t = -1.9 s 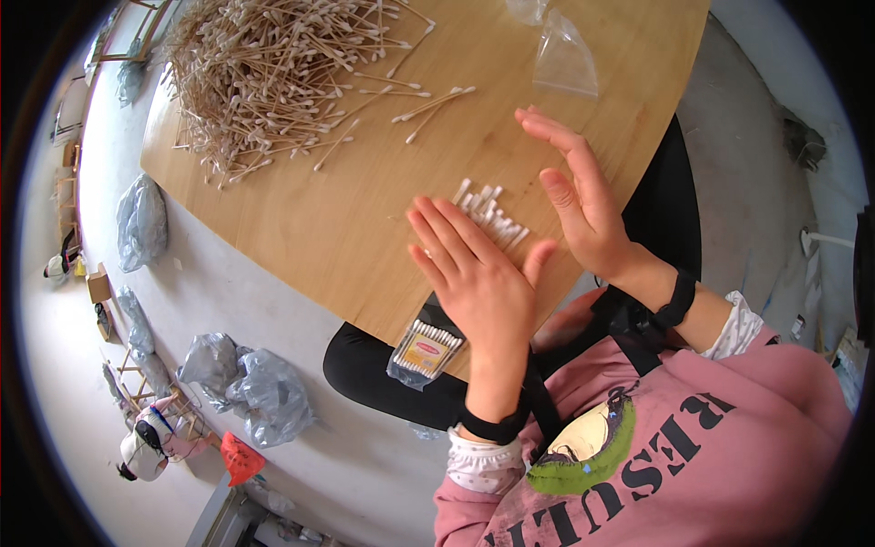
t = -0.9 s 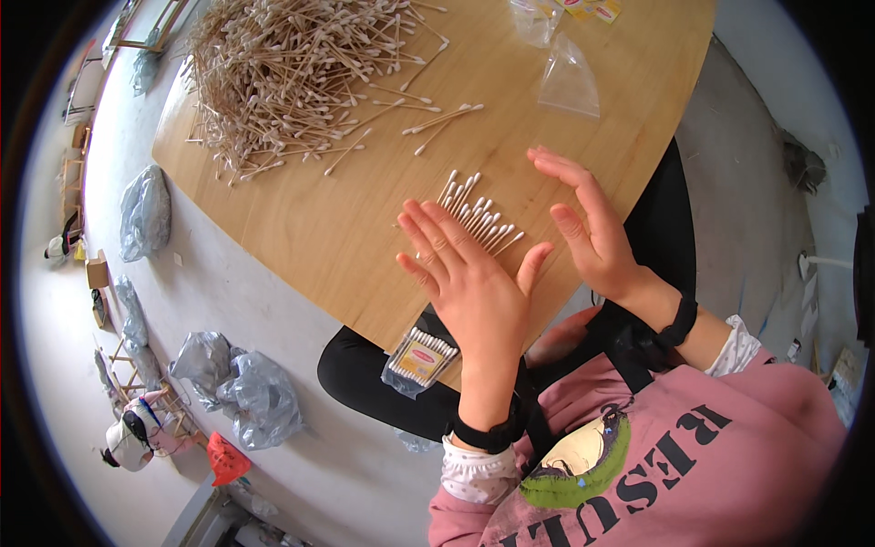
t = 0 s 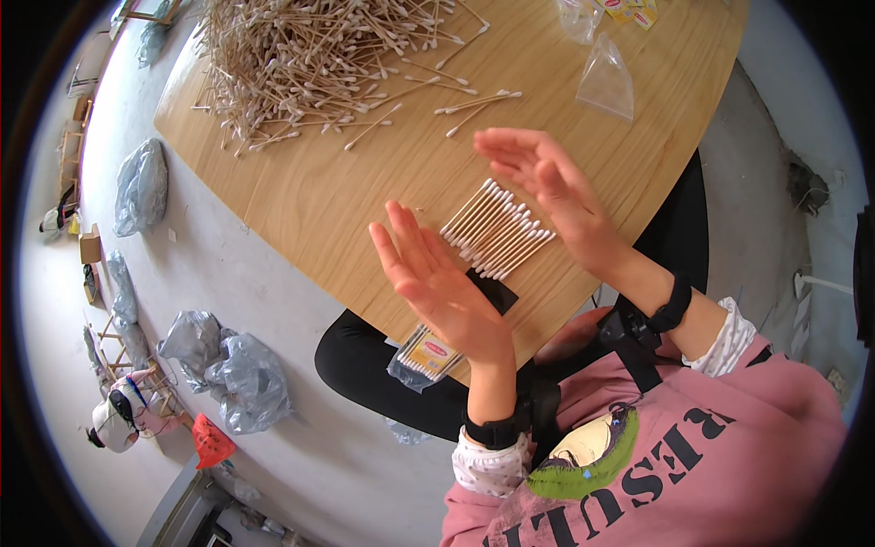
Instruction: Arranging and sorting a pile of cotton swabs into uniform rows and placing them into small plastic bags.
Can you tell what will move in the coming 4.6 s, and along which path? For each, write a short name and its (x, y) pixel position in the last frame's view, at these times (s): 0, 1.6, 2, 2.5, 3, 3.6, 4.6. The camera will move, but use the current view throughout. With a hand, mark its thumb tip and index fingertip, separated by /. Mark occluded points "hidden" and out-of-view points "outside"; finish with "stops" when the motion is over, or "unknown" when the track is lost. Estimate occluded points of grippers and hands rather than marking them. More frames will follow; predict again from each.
row of cotton swabs: (496, 230) (489, 233) (494, 242) (498, 236) (500, 232) (536, 195) (523, 208)
left hand: (382, 287)/(378, 218) (406, 290)/(374, 226) (419, 302)/(382, 233) (486, 286)/(394, 239) (574, 250)/(462, 201) (592, 212)/(490, 170) (584, 220)/(488, 180)
right hand: (546, 161)/(484, 140) (538, 159)/(477, 128) (560, 190)/(488, 144) (600, 183)/(528, 131) (566, 182)/(547, 155) (695, 317)/(697, 312) (674, 365)/(676, 357)

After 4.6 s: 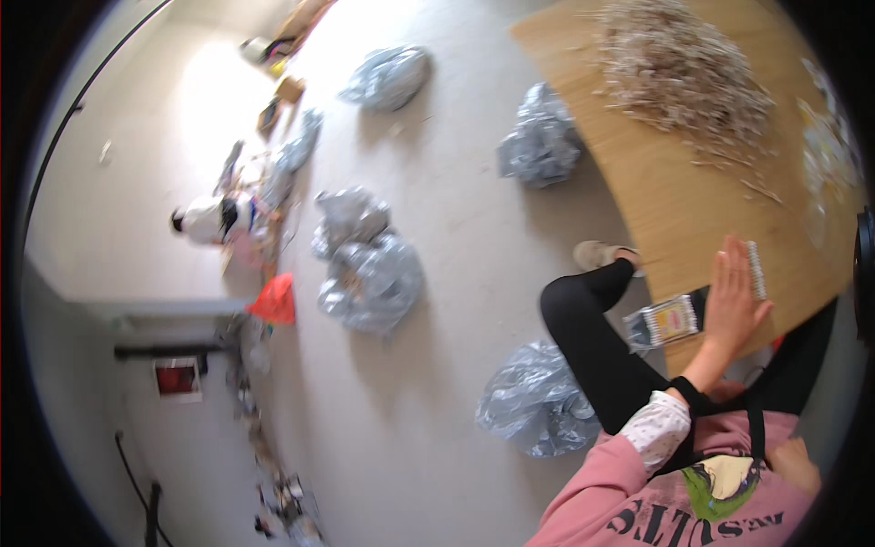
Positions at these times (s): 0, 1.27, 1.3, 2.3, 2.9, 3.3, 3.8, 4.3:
row of cotton swabs: (745, 273) hidden hidden (737, 278) (750, 268) (749, 268) (750, 271) (749, 256)
right hand: (747, 473)/(751, 468) (749, 487)/(753, 477) (749, 488)/(753, 477) (799, 333)/(801, 311) (778, 260)/(761, 230) (776, 247)/(752, 218) (783, 260)/(756, 226) (779, 241)/(754, 209)

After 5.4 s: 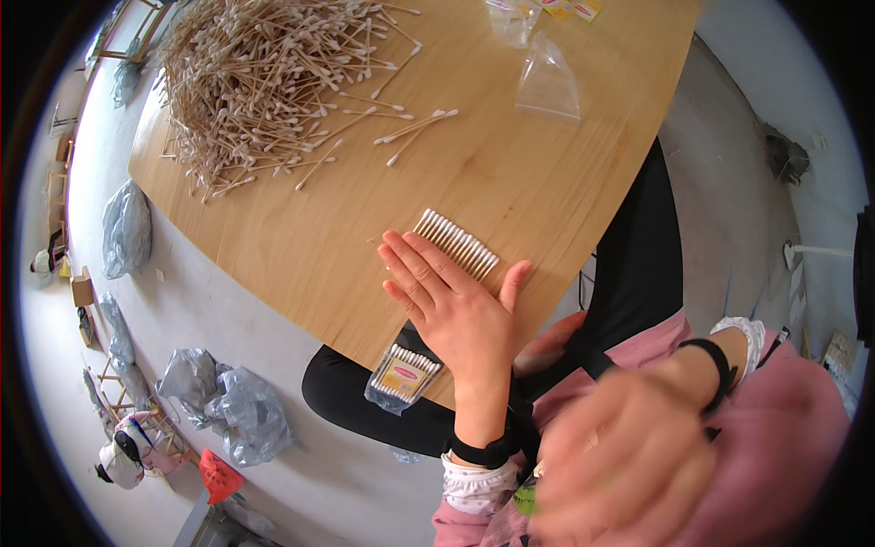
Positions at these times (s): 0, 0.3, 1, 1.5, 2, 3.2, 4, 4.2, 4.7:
row of cotton swabs: (448, 250) (446, 255) (441, 267) (447, 253) (446, 250) (448, 256) (453, 258) (456, 260) hidden
right hand: (577, 528)/outside outside (578, 291)/(612, 282) (509, 210)/(489, 223) (509, 232)/(504, 249) (500, 228)/(494, 242) (476, 212)/(471, 223) (474, 215)/(472, 225) (467, 219)/(461, 221)

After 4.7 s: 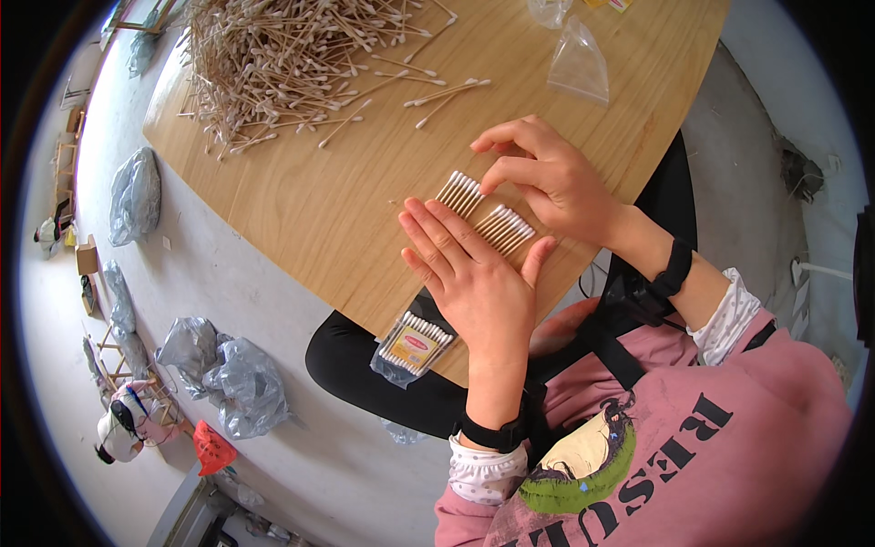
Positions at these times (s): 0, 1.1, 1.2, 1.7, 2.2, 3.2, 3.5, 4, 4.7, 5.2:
row of cotton swabs: hidden (496, 252) (492, 252) (493, 250) (476, 264) (534, 228) (480, 259) (482, 251) (482, 251) (484, 243)
small bunch of cotton swabs: (458, 196) (458, 141) stops
right hand: (500, 187)/(494, 187) (482, 141)/(484, 126) (505, 140)/(503, 116) (531, 204)/(493, 173) (456, 219)/(437, 167) (512, 184)/(472, 137) (452, 218)/(417, 177) (465, 193)/(438, 148) (481, 203)/(469, 141) (541, 182)/(493, 149)

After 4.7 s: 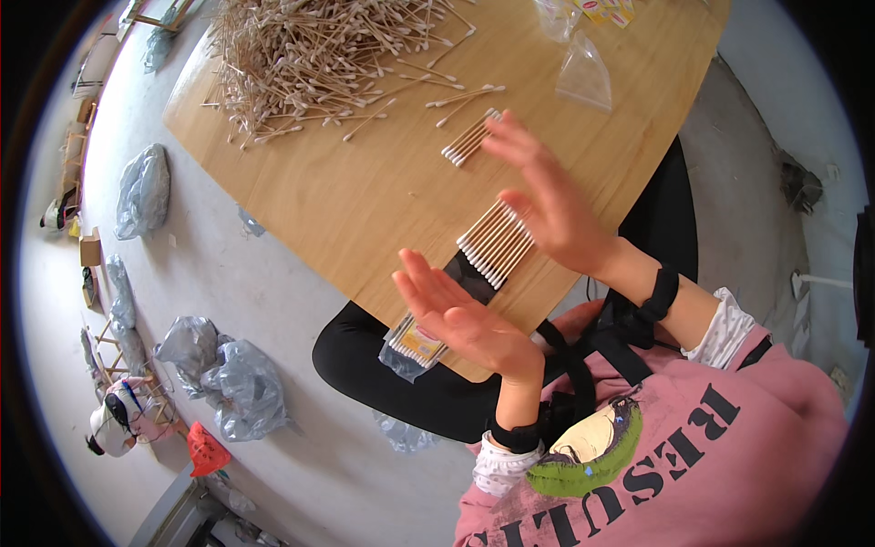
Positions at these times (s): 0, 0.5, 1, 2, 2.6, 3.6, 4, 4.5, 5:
row of cotton swabs: (496, 242) (500, 232) (495, 250) (468, 273) (456, 297) (432, 326) stops
small bunch of cotton swabs: (469, 139) (469, 139) (469, 139) (469, 139) (469, 139) (469, 139) (469, 139) (468, 153) (482, 177)
few loose cotton swabs: (465, 100) (465, 100) (465, 100) (465, 100) (465, 100) (465, 100) (465, 100) (409, 100) (474, 142)
left hand: (455, 313)/(404, 266) (430, 286)/(397, 232) (435, 306)/(406, 253) (371, 355)/(352, 320) (384, 308)/(410, 308) (381, 322)/(405, 337) (367, 333)/(371, 335) (377, 155)/(366, 115) (456, 161)/(448, 162)
right hand: (496, 198)/(486, 141) (552, 177)/(508, 149) (467, 209)/(447, 158) (437, 244)/(400, 217) (429, 265)/(388, 242) (446, 262)/(411, 222) (453, 212)/(429, 150) (489, 157)/(481, 146) (509, 184)/(500, 178)

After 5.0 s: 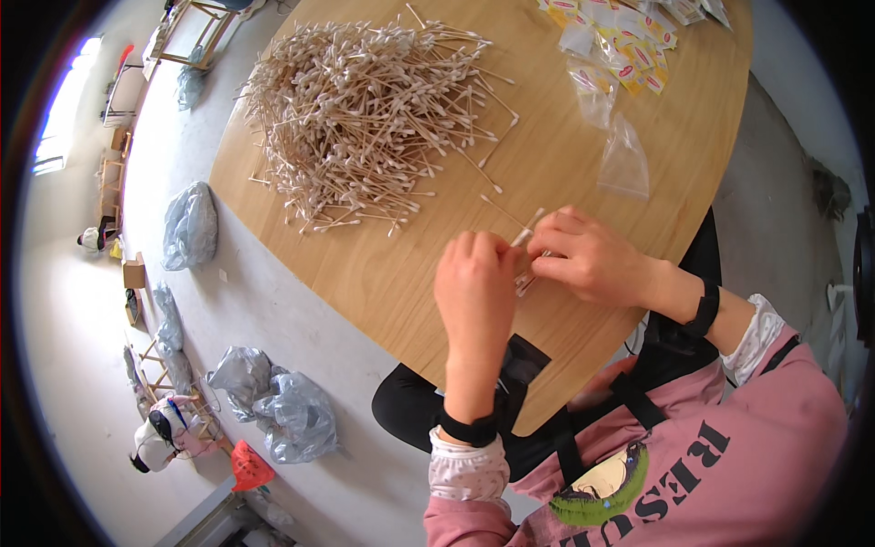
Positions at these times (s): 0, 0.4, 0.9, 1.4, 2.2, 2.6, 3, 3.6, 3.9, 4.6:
small bunch of cotton swabs: (528, 271) (526, 276) (539, 272) (530, 265) (540, 266) (542, 276) (546, 281) (544, 288) (535, 294) (535, 294)
left hand: (504, 250)/(497, 251) (472, 206)/(483, 168) (495, 250)/(510, 220) (528, 290)/(521, 249) (603, 275)/(517, 248) (601, 286)/(515, 256) (609, 303)/(517, 268) (575, 302)/(487, 272) (474, 364)/(441, 315) (453, 350)/(432, 293)
right hand: (552, 274)/(543, 270) (554, 271)/(551, 261) (565, 270)/(564, 261) (551, 263)/(517, 231) (606, 237)/(590, 215) (602, 241)/(586, 220) (601, 241)/(584, 227) (589, 241)/(573, 215) (567, 250)/(527, 218) (574, 238)/(522, 199)

